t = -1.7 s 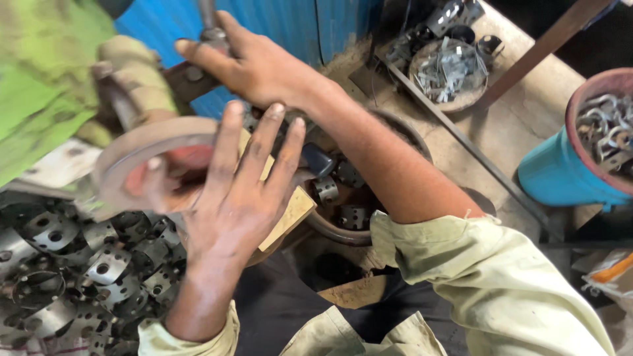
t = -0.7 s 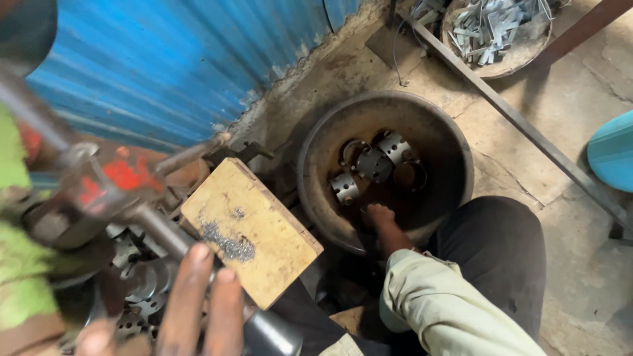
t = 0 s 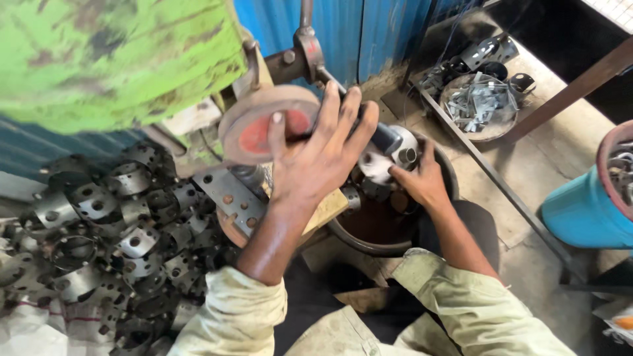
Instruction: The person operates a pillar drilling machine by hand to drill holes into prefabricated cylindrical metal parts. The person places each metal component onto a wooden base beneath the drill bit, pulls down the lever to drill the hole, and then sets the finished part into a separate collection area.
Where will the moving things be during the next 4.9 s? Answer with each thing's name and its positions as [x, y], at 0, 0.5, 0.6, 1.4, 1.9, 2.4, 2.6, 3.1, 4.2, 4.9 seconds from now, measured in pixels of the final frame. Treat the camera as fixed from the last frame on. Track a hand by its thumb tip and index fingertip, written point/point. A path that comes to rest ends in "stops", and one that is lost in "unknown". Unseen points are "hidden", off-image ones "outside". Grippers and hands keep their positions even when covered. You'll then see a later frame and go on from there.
perforated cylindrical metal ring: [388, 158] [333, 197] [327, 197] [259, 193] [270, 204] [200, 236] [200, 215] [205, 209] [210, 207] [210, 206]
drill feed lever with black knobs: [310, 51] [310, 51] [310, 51] [306, 36] [296, 37] [300, 38] [295, 40] [287, 39] [330, 29] [255, 59]
left hand: [351, 124]/[362, 101] [345, 121]/[353, 95] [349, 128]/[350, 96] [323, 201]/[282, 166] [321, 220]/[283, 189] [249, 238]/[205, 226] [247, 216]/[197, 195] [256, 204]/[211, 180] [258, 205]/[217, 178] [257, 204]/[216, 177]
right hand: [393, 169]/[413, 143] [341, 170]/[337, 172] [355, 151]/[353, 147] outside outside outside outside outside outside [284, 83]/[271, 53]

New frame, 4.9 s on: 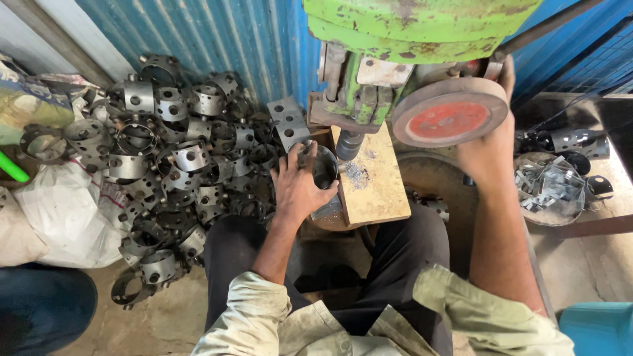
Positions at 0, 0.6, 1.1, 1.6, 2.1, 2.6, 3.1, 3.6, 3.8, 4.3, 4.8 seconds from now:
left hand: [335, 185]/[312, 142] [334, 185]/[314, 142] [335, 186]/[314, 143] [330, 191]/[316, 141] [332, 192]/[317, 141] [332, 192]/[319, 143] [332, 191]/[319, 142] [333, 193]/[321, 143] [331, 193]/[320, 144] [336, 182]/[291, 143] [332, 187]/[307, 138]
right hand: [469, 95]/[484, 65] [463, 117]/[452, 109] [471, 112]/[455, 102] [469, 109]/[462, 95] [470, 124]/[476, 87] [467, 134]/[464, 118] [459, 133]/[461, 123] [461, 133]/[461, 120] [454, 134]/[453, 125] [515, 119]/[501, 114] [505, 124]/[487, 109]

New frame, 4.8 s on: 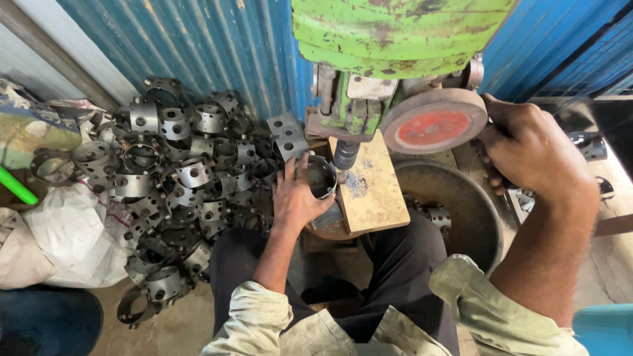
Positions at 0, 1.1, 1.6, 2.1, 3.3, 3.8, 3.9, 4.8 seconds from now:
drill feed lever with black knobs: [474, 75] [473, 70] [468, 80] [464, 88] [463, 81] [459, 84] stops
right hand: [486, 129]/[469, 116] [470, 131]/[467, 113] [456, 140]/[454, 128] [454, 141]/[455, 123] [454, 141]/[460, 118] [450, 142]/[459, 118] [454, 144]/[461, 117] [451, 143]/[455, 123]

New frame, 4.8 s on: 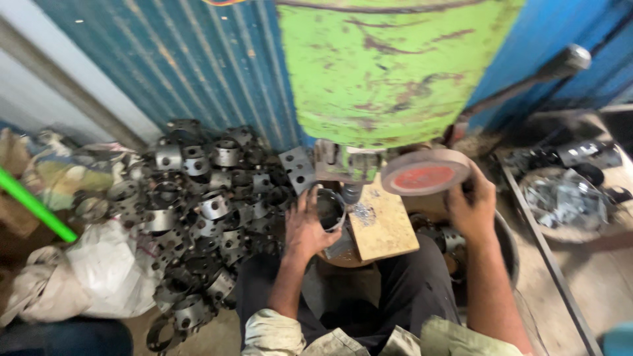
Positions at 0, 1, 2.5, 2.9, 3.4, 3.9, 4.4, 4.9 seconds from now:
right hand: [451, 179]/[454, 160] [452, 187]/[461, 164] [451, 177]/[448, 171] [471, 188]/[457, 176] [472, 173]/[469, 175] [454, 170]/[451, 130] [458, 181]/[460, 142] [445, 174]/[437, 155]

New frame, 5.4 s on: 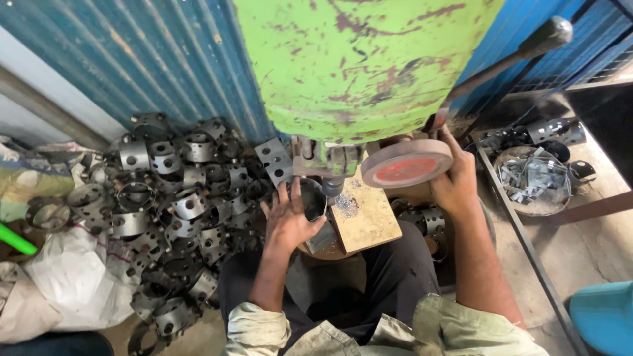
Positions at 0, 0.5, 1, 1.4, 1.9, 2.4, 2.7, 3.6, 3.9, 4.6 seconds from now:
right hand: [434, 160]/[441, 122] [431, 160]/[438, 119] [428, 156]/[440, 113] [430, 159]/[439, 114] [424, 155]/[437, 112] [426, 153]/[438, 115] [442, 161]/[434, 132] [445, 159]/[437, 137] [448, 157]/[443, 129] [447, 157]/[444, 129]

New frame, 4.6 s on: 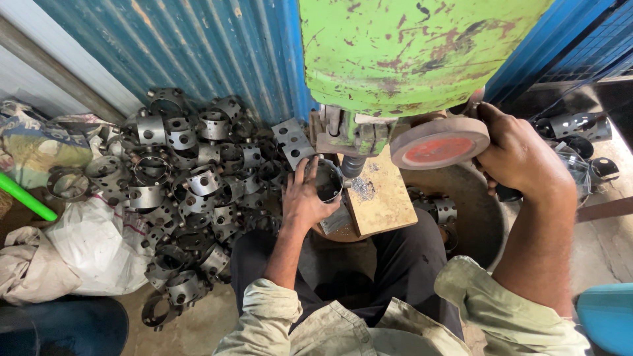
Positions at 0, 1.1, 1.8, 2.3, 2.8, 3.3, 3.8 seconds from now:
right hand: [471, 141]/[469, 113] [475, 146]/[466, 123] [466, 142]/[460, 133] [462, 142]/[453, 132] [465, 143]/[457, 131] [464, 142]/[455, 130] [462, 142]/[452, 129]

